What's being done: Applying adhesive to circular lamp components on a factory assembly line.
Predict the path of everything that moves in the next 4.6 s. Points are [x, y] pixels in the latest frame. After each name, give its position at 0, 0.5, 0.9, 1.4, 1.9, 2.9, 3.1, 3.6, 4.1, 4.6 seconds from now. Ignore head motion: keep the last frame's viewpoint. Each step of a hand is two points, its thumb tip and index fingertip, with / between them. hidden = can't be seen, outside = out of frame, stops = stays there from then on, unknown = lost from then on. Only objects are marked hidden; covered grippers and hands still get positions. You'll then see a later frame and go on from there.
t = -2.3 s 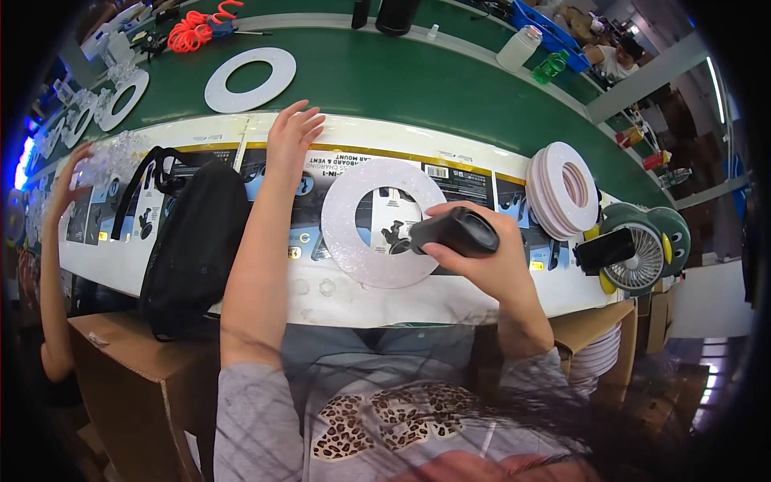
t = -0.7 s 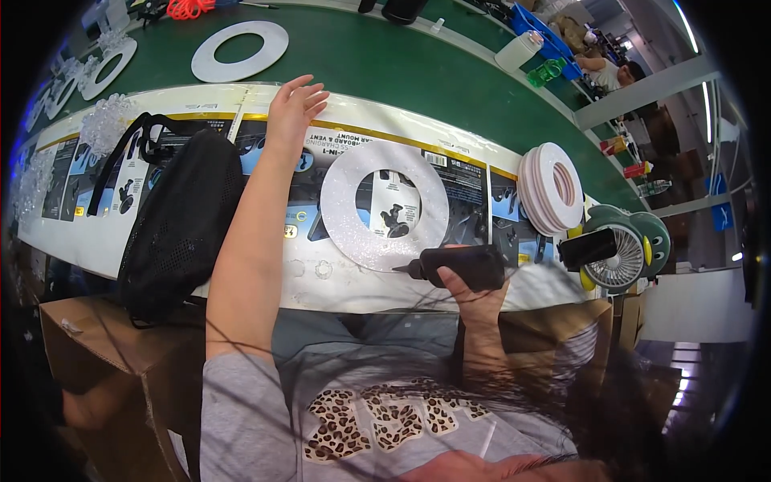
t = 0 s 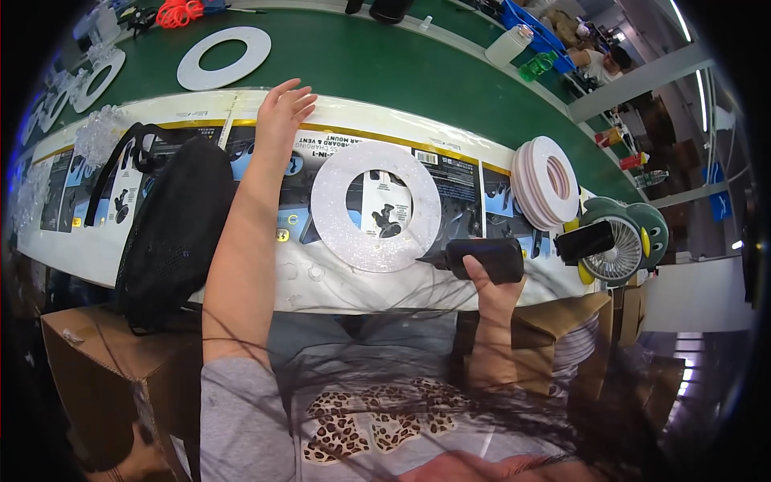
black glue bottle: [479, 259] [478, 258] [480, 255] [506, 239] [507, 234] [558, 277] [563, 277] [548, 258] [507, 178] [503, 173]
white lamp ring: [376, 206] [376, 206] [376, 206] [376, 206] [365, 204] [355, 57] stops
stack of white lamp rings: [546, 182] [546, 182] [546, 182] [546, 182] [546, 182] [538, 180] [534, 186] [426, 186] [389, 209] [382, 210]
left hand: [295, 88]/[298, 81] [296, 90]/[300, 82] [293, 89]/[298, 80] [385, 136]/[389, 85] [322, 260]/[352, 231] [506, 208]/[533, 189] [505, 209]/[527, 196] [395, 241]/[420, 214] [371, 254]/[395, 204] [294, 94]/[306, 98]
right hand: [465, 259]/[479, 240] [463, 256]/[474, 240] [466, 253]/[476, 240] [516, 231]/[506, 235] [522, 231]/[504, 229] [568, 277]/[557, 275] [573, 278]/[562, 277] [562, 256]/[549, 258] [507, 167]/[504, 163] [483, 171]/[488, 162]

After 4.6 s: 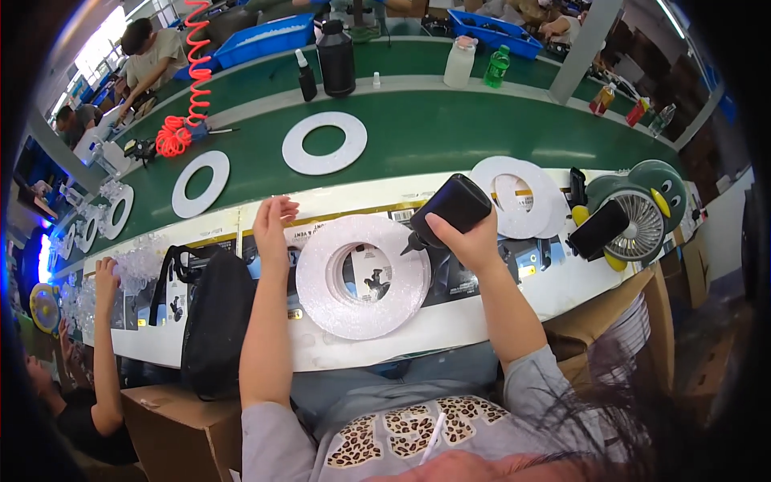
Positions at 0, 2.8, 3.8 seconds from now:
black glue bottle: [449, 212] [439, 207] [433, 201]
right hand: [426, 219]/[435, 206] [420, 219]/[427, 209] [413, 209]/[421, 201]

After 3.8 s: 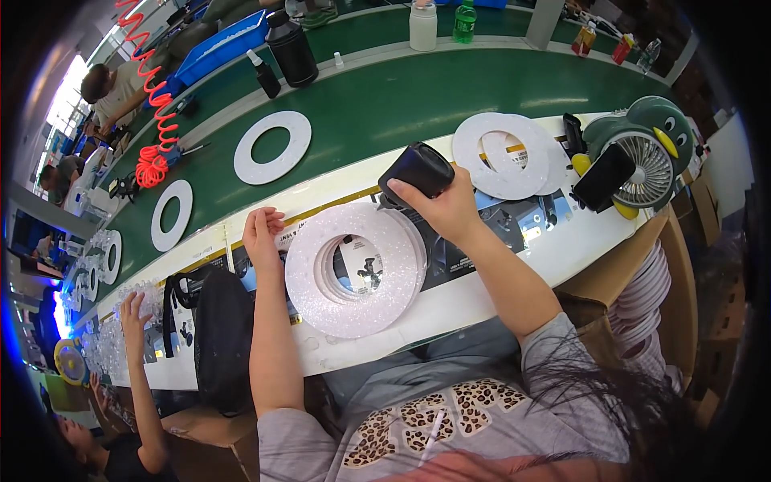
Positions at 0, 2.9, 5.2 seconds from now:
black glue bottle: [414, 176] [401, 193] [384, 198]
left hand: [259, 210]/[272, 208] [260, 210]/[273, 210] [287, 211]/[300, 213]
right hand: [394, 190]/[402, 178] [380, 211]/[388, 198] [374, 218]/[371, 188]

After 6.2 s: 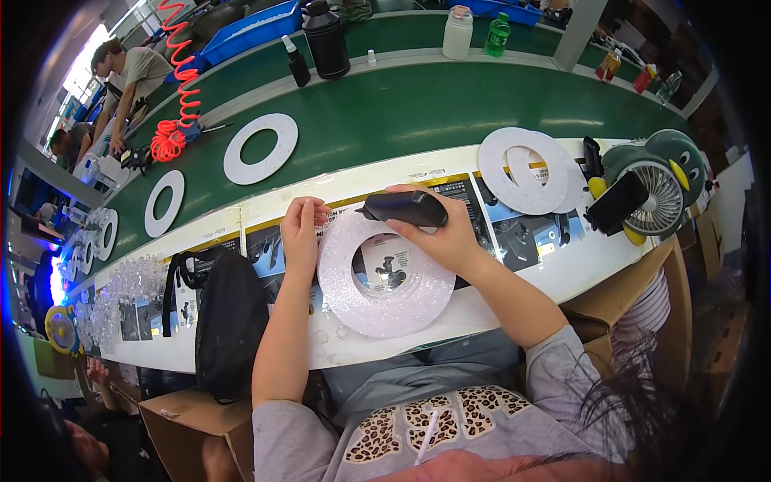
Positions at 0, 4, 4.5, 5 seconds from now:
black glue bottle: [406, 208] [419, 201] stops
right hand: [393, 228]/[391, 194] [407, 221]/[410, 204] stops

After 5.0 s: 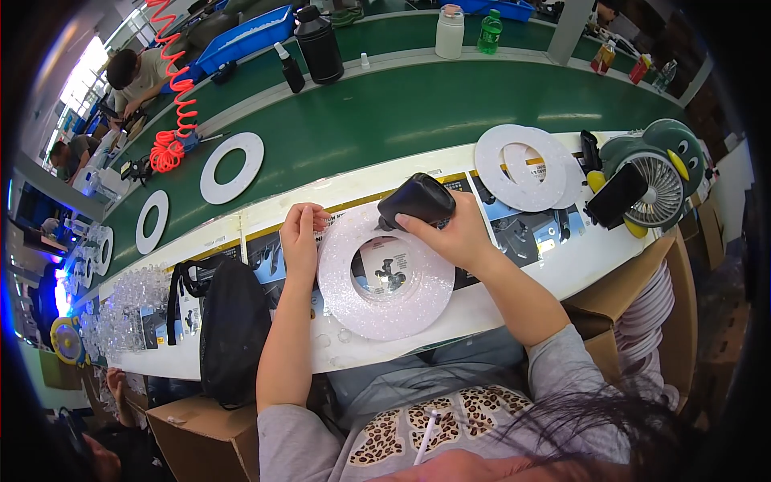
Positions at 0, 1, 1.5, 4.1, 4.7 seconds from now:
black glue bottle: [416, 202] [390, 240] [389, 240] [386, 247] [361, 224]
right hand: [403, 224]/[409, 209] [383, 266]/[389, 235] [382, 266]/[386, 235] [378, 277]/[385, 245] [357, 251]/[359, 228]

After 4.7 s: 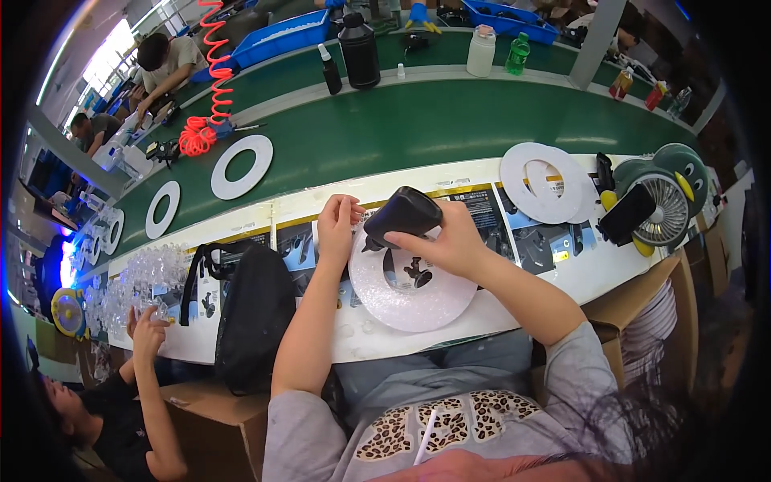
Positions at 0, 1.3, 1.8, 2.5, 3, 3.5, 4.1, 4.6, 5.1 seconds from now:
black glue bottle: [401, 218] [400, 214] [388, 234] [388, 231] [434, 190] [499, 179] [504, 181] [497, 188] [474, 206]
white lamp ring: [413, 269] [413, 269] [413, 269] [413, 269] [413, 269] [411, 269] [386, 240] [333, 140] [333, 140]
left hand: [347, 196]/[357, 201] [350, 195]/[359, 200] [349, 195]/[359, 199] [349, 194]/[359, 200] [326, 196]/[337, 196] [414, 334]/[423, 295] [388, 306]/[393, 269] [352, 197]/[343, 176] [345, 198]/[347, 193]
right hand: [395, 242]/[398, 221] [389, 241]/[397, 221] [379, 258]/[391, 235] [382, 255]/[389, 233] [429, 198]/[429, 184] [505, 164]/[485, 171] [515, 164]/[498, 176] [494, 180]/[492, 175] [459, 209]/[461, 197]

